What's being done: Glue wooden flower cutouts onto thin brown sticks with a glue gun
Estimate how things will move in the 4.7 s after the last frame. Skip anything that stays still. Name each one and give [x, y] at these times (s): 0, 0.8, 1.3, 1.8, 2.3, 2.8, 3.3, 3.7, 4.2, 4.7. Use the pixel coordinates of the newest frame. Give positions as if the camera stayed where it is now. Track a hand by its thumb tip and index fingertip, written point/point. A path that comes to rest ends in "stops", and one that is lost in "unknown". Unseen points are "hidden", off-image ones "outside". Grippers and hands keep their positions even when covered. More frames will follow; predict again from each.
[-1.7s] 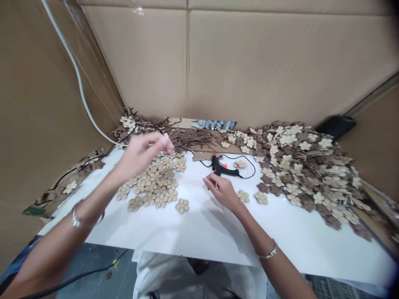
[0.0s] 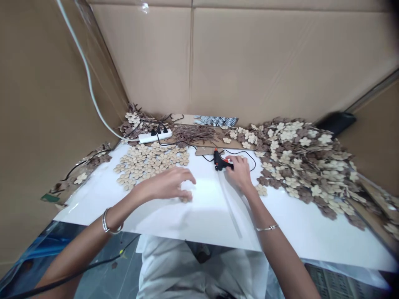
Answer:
black hot glue gun: [220, 162] [225, 156] [221, 168] [219, 170] [218, 170] [218, 170] [223, 156] [223, 154] [221, 162] [224, 160]
wooden flower cutout: [186, 196] [201, 172] stops
left hand: [197, 193]/[199, 186] [202, 179]/[202, 176] [201, 185]/[202, 177] [200, 185]/[203, 178] unknown
right hand: [230, 167]/[227, 160] [227, 162]/[226, 159] [218, 175]/[219, 173] [218, 175]/[221, 176] [220, 176]/[221, 176] [220, 175]/[221, 175] [221, 160]/[226, 163] [225, 159]/[226, 158] [230, 167]/[227, 156] [234, 163]/[229, 155]

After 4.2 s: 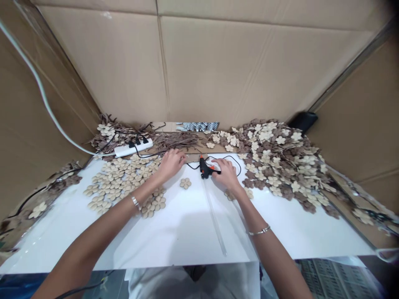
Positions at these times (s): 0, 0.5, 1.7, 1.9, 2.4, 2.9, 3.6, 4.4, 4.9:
thin brown sticks: hidden hidden [198, 173] [197, 173] [196, 181] [197, 185] [193, 187] [181, 175] [189, 186]
left hand: [186, 159]/[185, 160] [187, 144]/[186, 146] [183, 170]/[184, 167] [192, 177]/[195, 174] [193, 174]/[193, 175] [192, 174]/[191, 178] [190, 174]/[189, 179] [176, 165]/[175, 168] [186, 174]/[184, 179]
right hand: [215, 173]/[211, 162] [218, 169]/[212, 161] [202, 173]/[197, 177] [200, 175]/[196, 178] [198, 175]/[197, 178] [195, 177]/[194, 181] [195, 178]/[190, 181] [192, 181]/[188, 186] [193, 180]/[187, 183]

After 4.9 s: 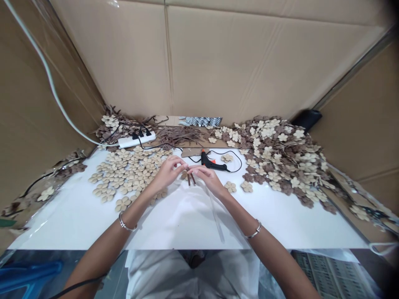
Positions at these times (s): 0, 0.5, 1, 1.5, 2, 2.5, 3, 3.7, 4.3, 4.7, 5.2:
thin brown sticks: [190, 176] [183, 167] [189, 177] [193, 181] [193, 181] [193, 180] [194, 180] [196, 180] [191, 180] stops
left hand: [188, 165]/[186, 170] [179, 157]/[177, 161] [187, 165]/[185, 170] [191, 168]/[188, 175] [191, 168]/[188, 174] [191, 166]/[188, 172] [190, 167]/[188, 172] [188, 179]/[188, 170] [188, 180]/[188, 173] [186, 174]/[187, 173] [185, 173]/[187, 173]
right hand: [195, 170]/[188, 173] [192, 173]/[186, 178] [193, 171]/[190, 172] [191, 173]/[189, 180] [191, 173]/[188, 180] [193, 171]/[190, 178] [193, 171]/[190, 178] [190, 172]/[193, 179] [186, 174]/[190, 181] stops

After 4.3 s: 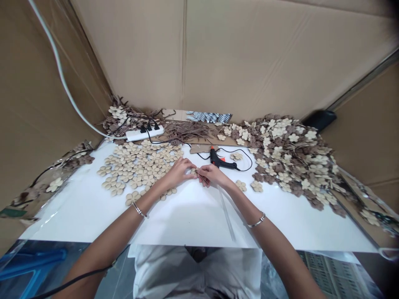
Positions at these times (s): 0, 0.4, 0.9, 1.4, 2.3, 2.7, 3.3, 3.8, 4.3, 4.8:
left hand: [198, 177]/[197, 170] [196, 171]/[197, 170] [195, 169]/[197, 169] [196, 170]/[196, 170] [196, 170]/[196, 170] [195, 170]/[196, 170] [194, 170]/[196, 170] [195, 169]/[196, 169] [198, 167]/[196, 165] [200, 170]/[196, 173]
right hand: [197, 171]/[200, 178] [197, 171]/[199, 177] [198, 172]/[201, 179] [197, 172]/[200, 179] [203, 174]/[197, 171] [203, 176]/[196, 174] [203, 178]/[195, 174] [203, 175]/[197, 172] [202, 168]/[201, 173] [201, 169]/[200, 172]

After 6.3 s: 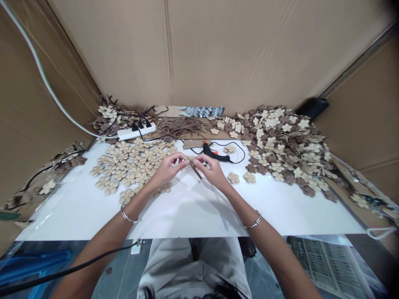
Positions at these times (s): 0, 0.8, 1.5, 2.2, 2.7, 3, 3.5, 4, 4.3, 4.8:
wooden flower cutout: [190, 159] [190, 164] [190, 161] [182, 158] [184, 160] [181, 157] [170, 149] hidden hidden hidden
thin brown sticks: [196, 170] [196, 174] [193, 175] [186, 168] [186, 173] [185, 169] [174, 158] hidden hidden hidden
left hand: [189, 162]/[189, 163] [189, 158]/[188, 165] [192, 162]/[187, 168] [185, 158]/[181, 161] [186, 160]/[183, 163] [182, 157]/[180, 159] [170, 148]/[167, 150] [129, 112]/[128, 115] [167, 126]/[168, 128] [188, 137]/[189, 138]
right hand: [195, 161]/[193, 165] [194, 162]/[189, 168] [192, 163]/[196, 170] [196, 158]/[192, 164] [190, 165]/[185, 169] [188, 166]/[183, 171] [191, 165]/[193, 166] [193, 163]/[196, 166] [206, 153]/[203, 161] [219, 151]/[214, 151]

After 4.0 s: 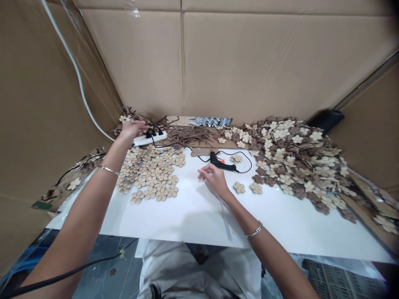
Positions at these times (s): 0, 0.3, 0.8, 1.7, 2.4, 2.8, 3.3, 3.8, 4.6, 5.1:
black hot glue gun: [218, 162] [218, 162] [216, 162] [216, 162] [217, 160] [217, 160] [215, 166] stops
wooden flower cutout: [180, 161] [180, 161] [180, 161] [180, 161] [187, 167] [193, 175] stops
left hand: [145, 122]/[144, 124] [177, 134]/[178, 137] [196, 145]/[196, 147] [177, 154]/[178, 159] [190, 170]/[189, 167] [194, 182]/[197, 173] [194, 190]/[199, 177] stops
right hand: [199, 170]/[202, 173] [212, 161]/[209, 168] [225, 160]/[221, 160] [225, 165]/[221, 160] [223, 166]/[220, 158] [216, 165]/[216, 165] [213, 173]/[213, 169] [210, 176]/[213, 175] [214, 176]/[214, 176] [215, 173]/[218, 175]

